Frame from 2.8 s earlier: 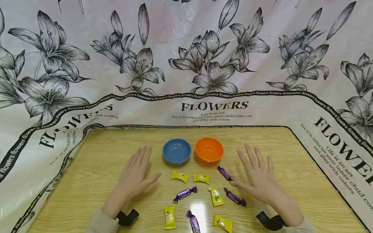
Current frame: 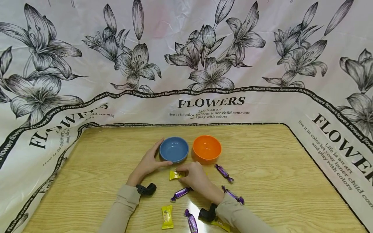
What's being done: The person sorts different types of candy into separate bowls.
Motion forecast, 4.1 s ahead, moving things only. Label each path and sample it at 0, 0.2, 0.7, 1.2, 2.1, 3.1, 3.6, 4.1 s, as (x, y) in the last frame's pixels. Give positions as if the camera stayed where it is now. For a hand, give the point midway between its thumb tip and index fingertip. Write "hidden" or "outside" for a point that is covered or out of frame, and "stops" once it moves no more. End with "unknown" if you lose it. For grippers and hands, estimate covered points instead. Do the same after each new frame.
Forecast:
yellow wrapped candy: (177, 175) (176, 175) (174, 170) (171, 150) (170, 155) stops
right hand: (181, 175) (181, 174) (178, 169) (177, 149) (174, 152) (191, 163) (204, 178) (202, 179)

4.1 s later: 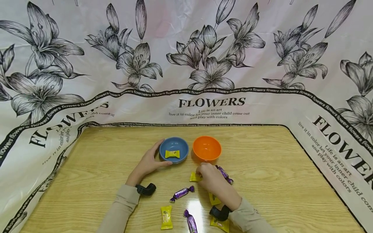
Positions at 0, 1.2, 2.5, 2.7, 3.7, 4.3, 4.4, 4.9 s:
yellow wrapped candy: (196, 177) (174, 151) (172, 155) stops
right hand: (202, 178) (179, 152) (177, 154) (177, 155) (175, 158) (166, 190) (166, 197) (166, 208)

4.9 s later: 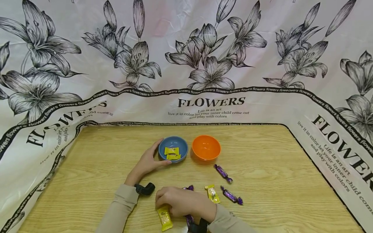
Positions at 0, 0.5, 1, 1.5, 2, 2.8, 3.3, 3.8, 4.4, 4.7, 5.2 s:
yellow wrapped candy: (165, 218) (165, 219) (165, 224) (163, 226) (162, 225) (156, 186) (164, 152) (169, 152) stops
right hand: (165, 208) (161, 211) (162, 217) (163, 222) (165, 222) (163, 183) (169, 155) (175, 154) stops

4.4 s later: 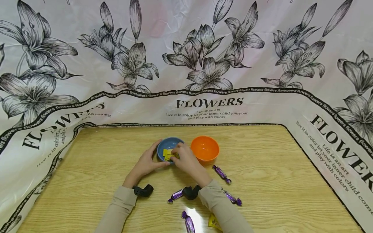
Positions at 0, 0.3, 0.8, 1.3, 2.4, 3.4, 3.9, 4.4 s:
yellow wrapped candy: hidden hidden hidden hidden (212, 196) (204, 196) (192, 180) (177, 150)
right hand: (173, 156) (173, 154) (172, 154) (175, 159) (213, 188) (207, 191) (197, 177) (183, 152)

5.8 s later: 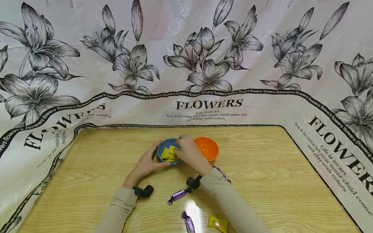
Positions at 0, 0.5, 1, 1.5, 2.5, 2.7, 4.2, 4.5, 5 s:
yellow wrapped candy: (218, 223) (218, 223) (218, 223) (216, 222) (217, 219) (215, 216) (173, 149) (169, 151) (168, 152)
right hand: (178, 147) (189, 148) (207, 178) (221, 221) (221, 221) (220, 219) (178, 150) (176, 153) (176, 153)

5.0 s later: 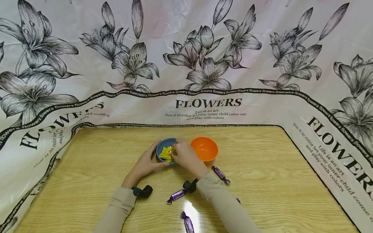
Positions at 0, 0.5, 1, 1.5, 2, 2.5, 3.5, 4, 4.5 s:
purple twist-wrapped candy: (178, 195) (178, 195) (178, 195) (178, 195) (181, 193) (180, 194) (202, 191) (208, 172) (208, 145)
left hand: (168, 150) (168, 150) (169, 150) (169, 150) (169, 149) (169, 142) (202, 143) stops
right hand: (175, 152) (177, 150) (185, 169) (184, 194) (184, 193) (184, 194) (205, 190) (212, 171) (212, 146)

